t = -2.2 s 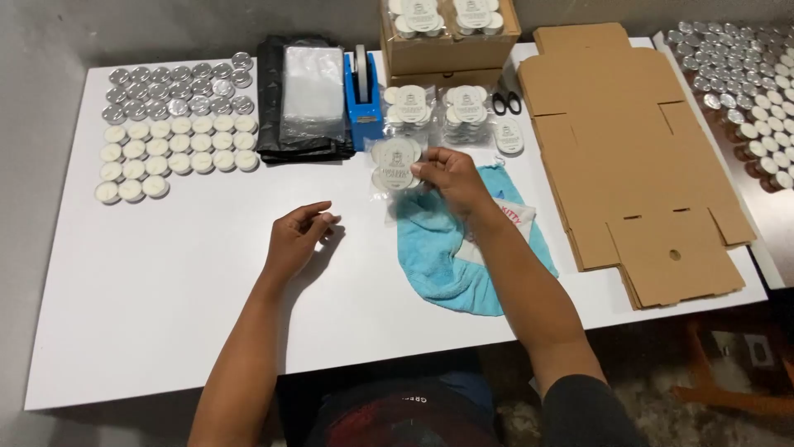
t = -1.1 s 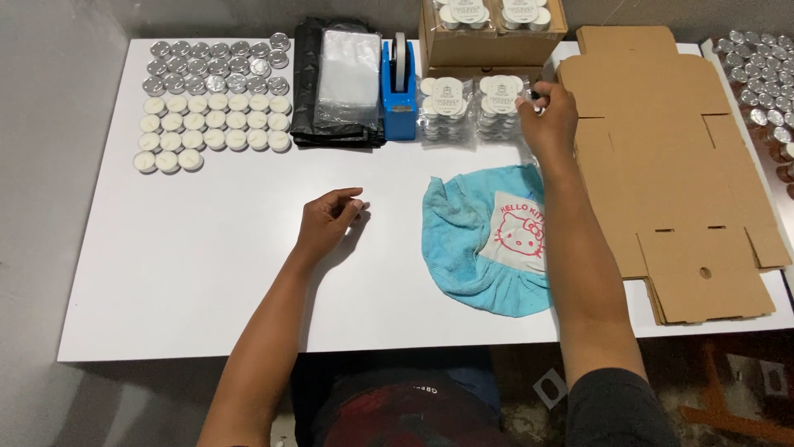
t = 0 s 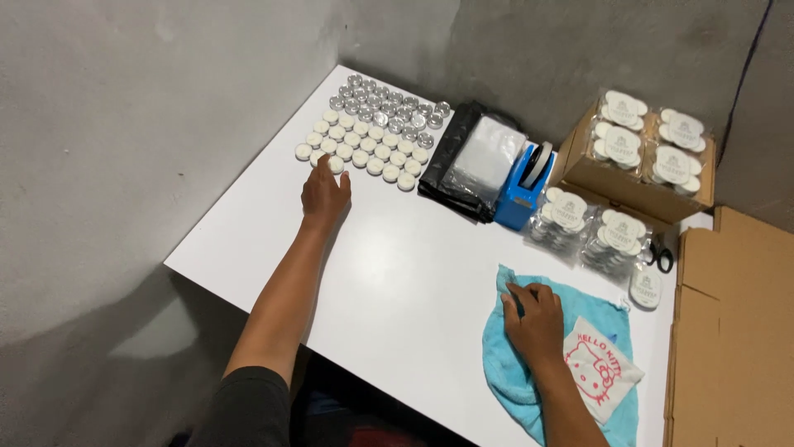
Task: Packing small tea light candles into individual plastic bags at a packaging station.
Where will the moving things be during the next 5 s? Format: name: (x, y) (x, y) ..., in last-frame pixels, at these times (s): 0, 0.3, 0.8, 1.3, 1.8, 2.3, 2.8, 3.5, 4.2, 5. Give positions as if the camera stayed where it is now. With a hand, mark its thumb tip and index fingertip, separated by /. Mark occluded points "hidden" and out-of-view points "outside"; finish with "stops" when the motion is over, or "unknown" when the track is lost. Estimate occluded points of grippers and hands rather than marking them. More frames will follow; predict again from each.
white tea light candle: (336, 164) (336, 164) (338, 167) (384, 214) (481, 275) (477, 293) (478, 292) (483, 277) (482, 293) (482, 277)
left hand: (343, 174)/(327, 158) (348, 173)/(331, 155) (344, 174)/(330, 161) (386, 223)/(379, 204) (479, 291)/(476, 274) (479, 297)/(481, 288) (478, 297)/(489, 259) (487, 281)/(487, 265) (482, 297)/(490, 279) (484, 282)/(486, 263)
right hand: (504, 296)/(510, 287) (506, 299)/(511, 283) (505, 299)/(510, 283) (502, 294)/(507, 284) (502, 285)/(497, 277) (491, 291)/(487, 277) stops

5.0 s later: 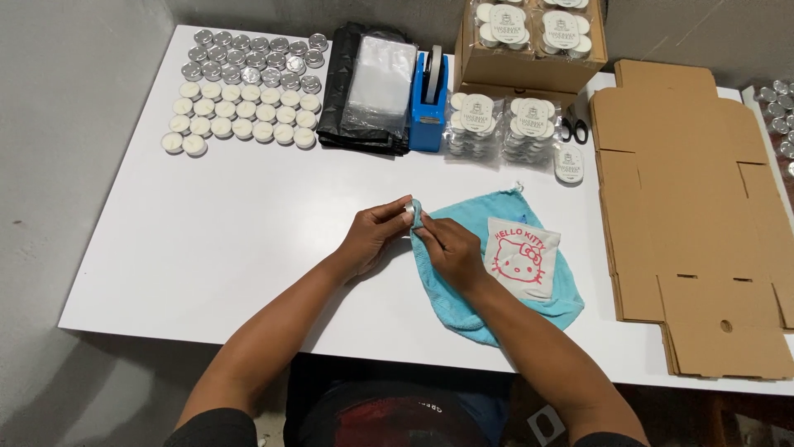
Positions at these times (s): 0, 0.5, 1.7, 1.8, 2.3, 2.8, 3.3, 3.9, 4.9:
blue Hello Kitty cloth: (495, 264) (496, 266) (532, 272) (533, 273) (532, 274) (523, 247) (523, 265) (518, 269) (506, 259)
white tea light candle: (409, 212) (412, 227) (427, 169) stops
white tea light candle: (193, 145) (193, 145) (193, 145) (193, 145) (193, 145) (195, 142) (209, 156) (339, 192) (404, 223)
left hand: (413, 217)/(411, 196) (416, 227)/(422, 209) (429, 184)/(420, 147) (424, 187)/(415, 152) (261, 163)/(243, 153) (209, 146)/(186, 135) (221, 157)/(201, 152) (342, 205)/(335, 184) (413, 237)/(414, 220)
right hand: (420, 226)/(418, 213) (429, 224)/(420, 209) (471, 221)/(469, 218) (471, 220)/(468, 217) (469, 221)/(469, 218) (474, 221)/(470, 215) (459, 227)/(457, 216) (437, 228)/(437, 222) (426, 228)/(419, 221)

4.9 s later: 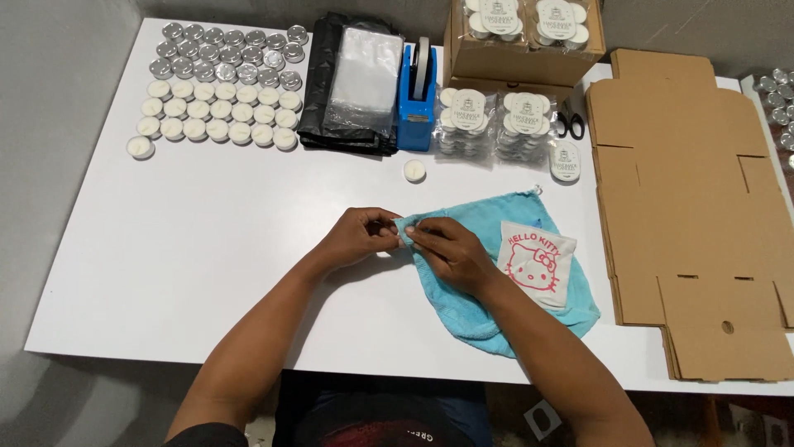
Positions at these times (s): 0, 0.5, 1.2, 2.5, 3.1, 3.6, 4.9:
white tea light candle: (392, 232) (400, 247) (404, 233) (411, 233) (413, 222) (410, 219) (406, 217)
left hand: (402, 247)/(403, 228) (397, 258)/(401, 220) (400, 239)/(408, 220) (414, 234)/(414, 224) (411, 225)/(415, 208) (411, 223)/(410, 206) (406, 232)/(403, 202)
right hand: (416, 239)/(407, 231) (418, 241)/(407, 234) (422, 228)/(412, 221) (426, 229)/(419, 221) (426, 229)/(423, 219) (419, 234)/(419, 225) (435, 221)/(429, 219)

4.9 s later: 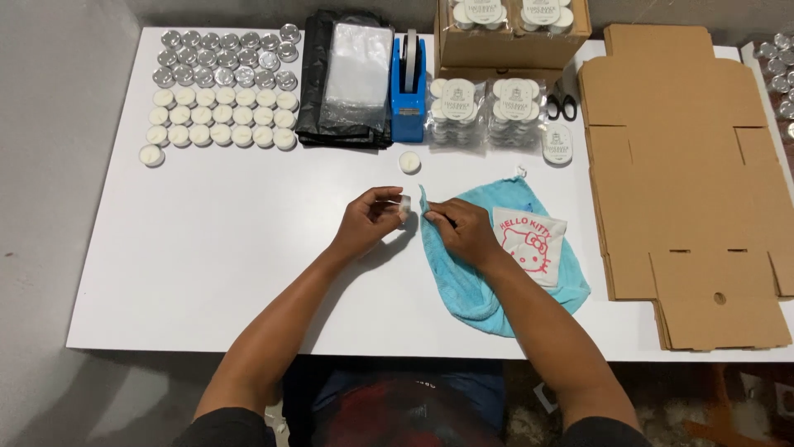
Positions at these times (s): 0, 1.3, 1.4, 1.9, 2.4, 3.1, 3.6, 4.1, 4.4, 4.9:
blue Hello Kitty cloth: (504, 255) (518, 256) (518, 256) (519, 256) (520, 250) (512, 245) (497, 245) stops
white tea light candle: (404, 205) (385, 165) stops
white tea light candle: (151, 155) (151, 155) (151, 155) (156, 161) (264, 163) (403, 205) (399, 221) (408, 224) (411, 215) (407, 205)
left hand: (404, 219)/(400, 192) (177, 165)/(146, 152) (167, 162)/(126, 152) (166, 163)/(144, 159) (269, 173)/(251, 155) (400, 217)/(398, 195) (403, 227)/(407, 210) (404, 235)/(400, 204) (407, 220)/(416, 202) (407, 214)/(405, 196)
right hand: (431, 208)/(425, 206) (461, 192)/(461, 189) (461, 192)/(462, 187) (458, 193)/(459, 189) (456, 193)/(457, 190) (439, 204)/(435, 201) (415, 223)/(409, 218) (424, 213)/(413, 208) (427, 212)/(417, 210) (421, 222)/(418, 216)

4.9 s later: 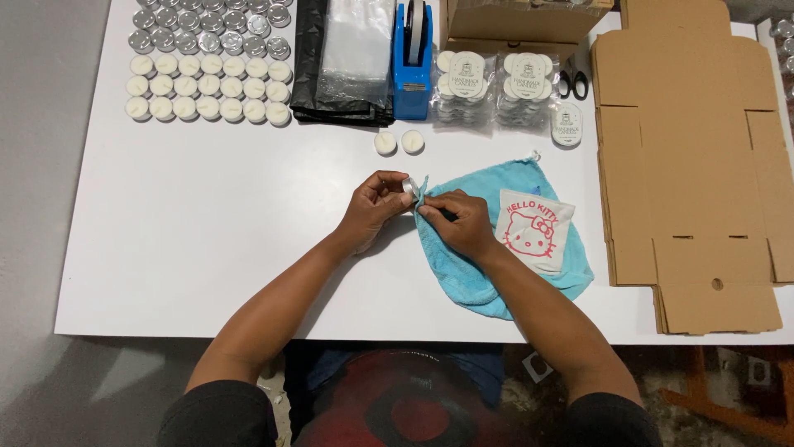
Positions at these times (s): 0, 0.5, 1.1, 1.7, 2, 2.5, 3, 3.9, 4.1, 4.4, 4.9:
blue Hello Kitty cloth: (504, 236) (503, 233) (503, 235) (501, 237) (502, 237) (503, 237) (506, 237) (505, 237) (507, 238) (520, 239) (522, 237)
white tea light candle: (409, 187) (412, 198) (414, 196) (413, 196) (412, 198) (409, 206) (414, 209) (412, 189) (411, 191) (364, 149) (358, 140)
left hand: (410, 198)/(407, 178) (415, 213)/(412, 187) (415, 216)/(413, 187) (413, 209)/(412, 182) (413, 214)/(410, 182) (407, 221)/(410, 191) (411, 225)/(412, 198) (415, 200)/(410, 181) (417, 202)/(412, 178) (367, 165)/(355, 135) (362, 152)/(347, 120)
right hand: (424, 206)/(421, 200) (427, 200)/(418, 193) (427, 201)/(425, 192) (420, 212)/(421, 210) (423, 209)/(418, 208) (422, 209)/(415, 205) (432, 193)/(420, 193) (422, 204)/(420, 196) (430, 196)/(426, 187) (456, 182)/(455, 174) (445, 203)/(438, 193)

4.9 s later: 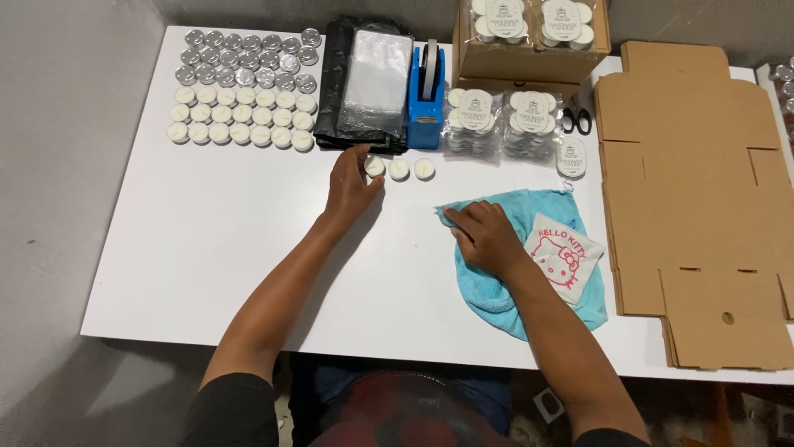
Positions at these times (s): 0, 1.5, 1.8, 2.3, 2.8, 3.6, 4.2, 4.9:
blue Hello Kitty cloth: (528, 262) (521, 236) (521, 239) (527, 260) (530, 260) (522, 258) stops
white tea light candle: (177, 132) (169, 134) (169, 139) (218, 173) (351, 188) (426, 218) (423, 227) (432, 221)
left hand: (378, 177)/(365, 148) (190, 145)/(164, 115) (194, 141)/(159, 120) (240, 178)/(220, 154) (348, 198)/(348, 173) (421, 233)/(421, 211) (422, 236)/(423, 223) (431, 224)/(433, 207)
right hand: (454, 226)/(448, 217) (464, 220)/(461, 206) (465, 220)/(462, 205) (460, 222)/(459, 207) (457, 218)/(457, 211) (446, 220)/(440, 215) (437, 227)/(429, 218) (447, 215)/(435, 211)

